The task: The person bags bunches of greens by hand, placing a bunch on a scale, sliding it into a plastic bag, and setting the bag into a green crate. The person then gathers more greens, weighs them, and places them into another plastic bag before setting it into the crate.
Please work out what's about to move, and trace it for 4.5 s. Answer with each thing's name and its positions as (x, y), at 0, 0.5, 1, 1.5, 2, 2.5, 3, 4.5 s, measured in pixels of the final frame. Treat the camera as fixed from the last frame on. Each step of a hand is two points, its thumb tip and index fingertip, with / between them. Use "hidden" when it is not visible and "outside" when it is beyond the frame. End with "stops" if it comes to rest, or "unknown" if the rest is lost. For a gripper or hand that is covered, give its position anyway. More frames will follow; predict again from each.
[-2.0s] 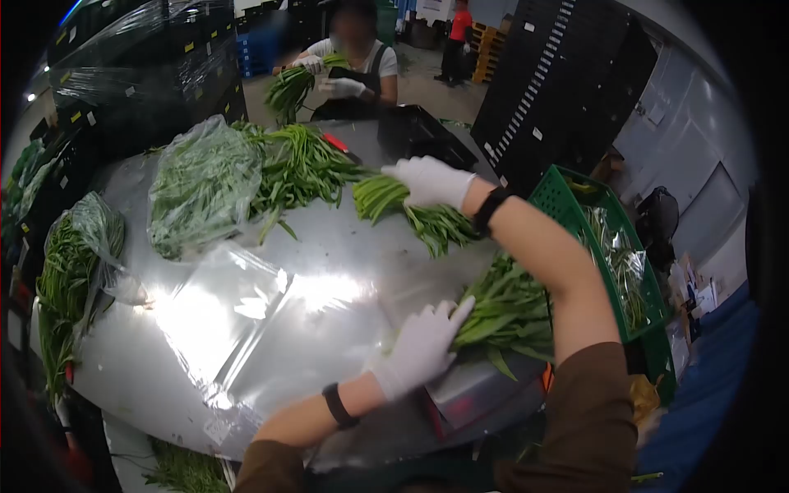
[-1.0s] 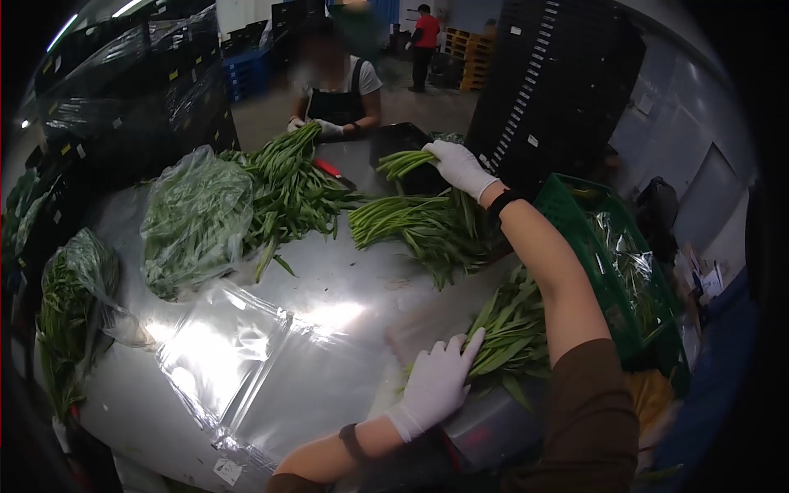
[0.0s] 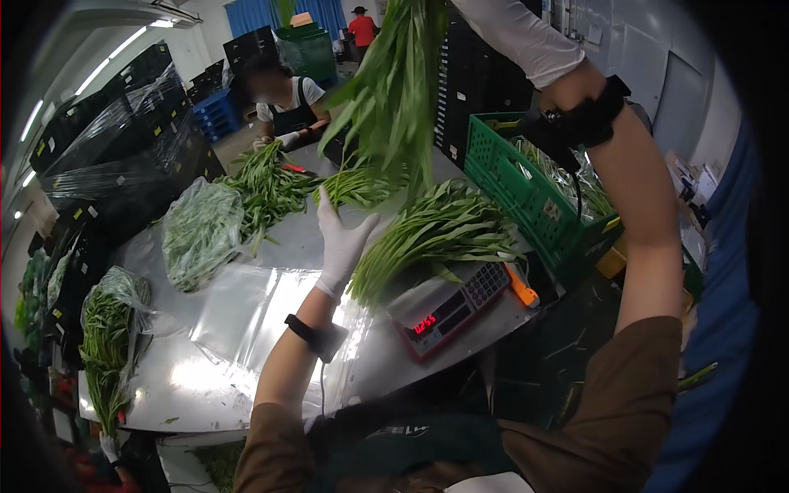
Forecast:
large bunch of leafy greens: (432, 234) (432, 234) (432, 234) (429, 245) (437, 232) (446, 238) (442, 273) (397, 386)
small handful of leafy greens: (394, 68) (457, 129) hidden hidden hidden hidden hidden hidden
translucent plastic wrapping sheet: (413, 283) (413, 283) (413, 283) (413, 283) (413, 283) (440, 243) (441, 270) (403, 387)
left hand: (365, 210)/(324, 187) (330, 233)/(338, 229) (290, 311)/(289, 299) (390, 275)/(391, 266) (351, 238)/(336, 218) (393, 246)/(391, 237) (395, 295)/(417, 266) (282, 381)/(286, 381)
right hand: outside (432, 135)/(422, 131) (410, 238)/(391, 212) (435, 243)/(423, 239) (457, 303)/(456, 291) (447, 286)/(442, 276) (467, 289)/(422, 240) (437, 407)/(410, 367)

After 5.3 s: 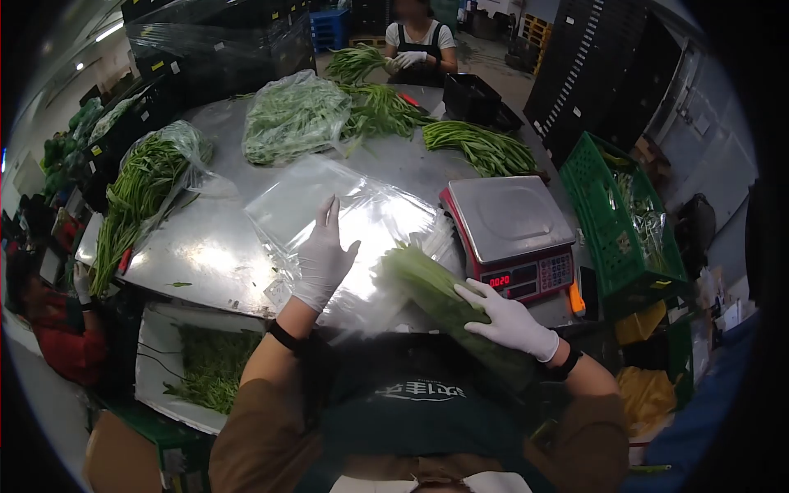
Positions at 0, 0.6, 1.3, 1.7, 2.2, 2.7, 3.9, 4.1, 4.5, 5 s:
large bunch of leafy greens: (450, 306) (447, 308) (443, 284) (424, 271) (414, 221) (389, 154) (377, 117) (403, 171) (448, 199) (423, 179)
translucent plastic wrapping sheet: (454, 308) (450, 313) (445, 289) (427, 276) (418, 227) (374, 160) (364, 146) (399, 192) (440, 212) (431, 159)
clear plastic bag: (364, 246) (365, 261) (366, 266) (355, 257) (367, 215) (367, 168) (377, 123) (408, 172) (455, 192) (425, 179)
left hand: (357, 241)/(335, 198) (359, 237)/(329, 193) (360, 265)/(358, 204) (409, 276)/(420, 223) (401, 234)/(433, 190) (340, 89)/(390, 58) outside outside (343, 116)/(342, 52) (413, 206)/(364, 119)
right hand: (469, 330)/(460, 287) (469, 336)/(460, 292) (458, 314)/(445, 276) (429, 275)/(419, 242) (417, 184)/(410, 170) (430, 128)/(403, 106) (390, 224)/(386, 211) (514, 131)/(515, 116) (489, 143)/(474, 124) (485, 143)/(473, 130)

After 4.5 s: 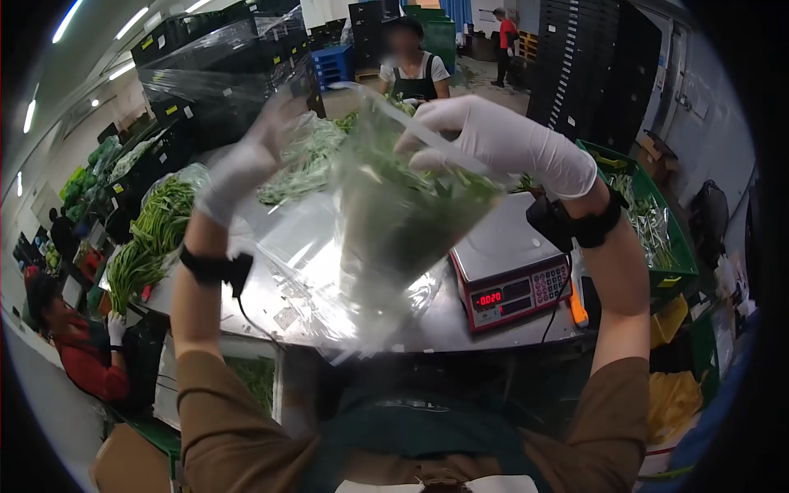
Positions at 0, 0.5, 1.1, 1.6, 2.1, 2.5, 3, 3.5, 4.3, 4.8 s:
large bunch of leafy greens: (397, 222) (394, 208) (358, 219) (347, 188) (465, 100) (514, 254) stops
translucent plastic wrapping sheet: (394, 234) (397, 190) (491, 98) (506, 220) (478, 211) stops
clear plastic bag: (394, 216) (387, 207) (357, 219) (349, 170) (481, 95) (510, 255) (518, 262) (519, 258) (529, 262) (534, 272)
left hand: (304, 164)/(310, 106) (386, 232)/(339, 160) (339, 193)/(343, 177) (301, 172)/(313, 156) (412, 55)/(408, 47) (444, 281)/(444, 277) (450, 312)/(450, 331) (459, 314)/(451, 333) (480, 363)/(483, 361) (486, 350)/(503, 351)
right hand: (417, 169)/(408, 155) (425, 169)/(418, 159) (632, 120)/(636, 106) (531, 291)/(529, 279) (526, 113)/(525, 90) (557, 262)/(543, 253) (493, 361)/(483, 356) (499, 352)/(487, 347) (482, 357)/(489, 353) (502, 388)/(513, 385)

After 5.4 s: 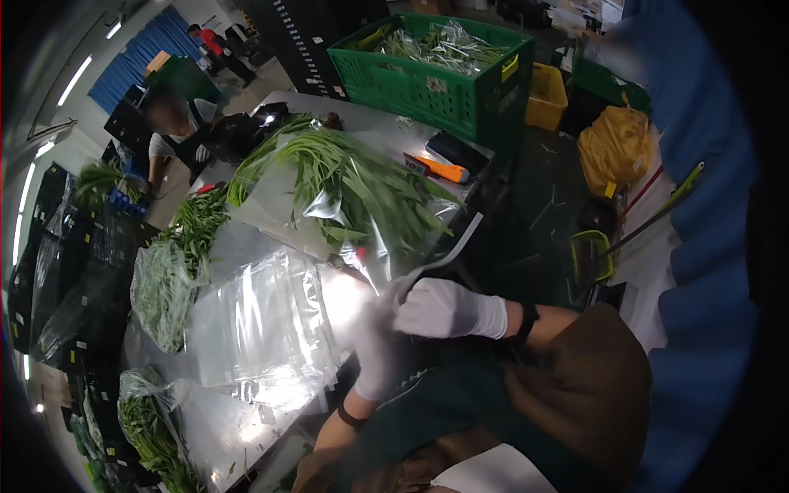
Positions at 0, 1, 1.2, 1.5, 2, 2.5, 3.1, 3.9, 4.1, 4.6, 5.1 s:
large bunch of leafy greens: (357, 191) (352, 199) (354, 201) (350, 196) (348, 181) outside (429, 45) (423, 49) stops
translucent plastic wrapping sheet: (284, 203) (284, 203) (284, 203) (284, 203) (284, 203) (323, 187) (319, 181) (328, 188) (330, 191) (342, 194) (342, 194)
clear plastic bag: (364, 207) (346, 196) (346, 196) (339, 190) (338, 164) outside (424, 39) (424, 47) stops
left hand: (376, 305)/(401, 286) (329, 280)/(334, 295) (322, 279)/(312, 279) (380, 265)/(374, 228) (312, 223)/(323, 212) (349, 234)/(331, 211) (336, 235)/(335, 209) (293, 293)/(282, 269) (296, 331)/(279, 314) (298, 337)/(279, 320) (297, 335)/(281, 320)
right hand: (413, 319)/(405, 317) (428, 196)/(425, 181) (419, 197)/(415, 190) (410, 210)/(414, 214) (361, 137)/(332, 116) outside (440, 69)/(445, 69) (338, 199)/(315, 181) (313, 196)/(311, 179) (249, 187)/(219, 174) (246, 193)/(234, 184)

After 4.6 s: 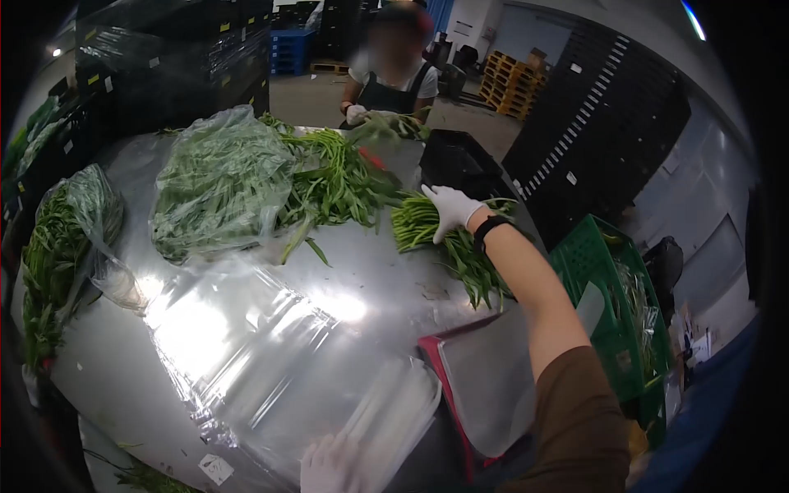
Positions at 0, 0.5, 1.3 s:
thick bunch of leafy greens: (456, 232) (458, 233) (578, 177)
right hand: (437, 242)/(425, 186) (423, 238)/(421, 211) (597, 133)/(603, 115)

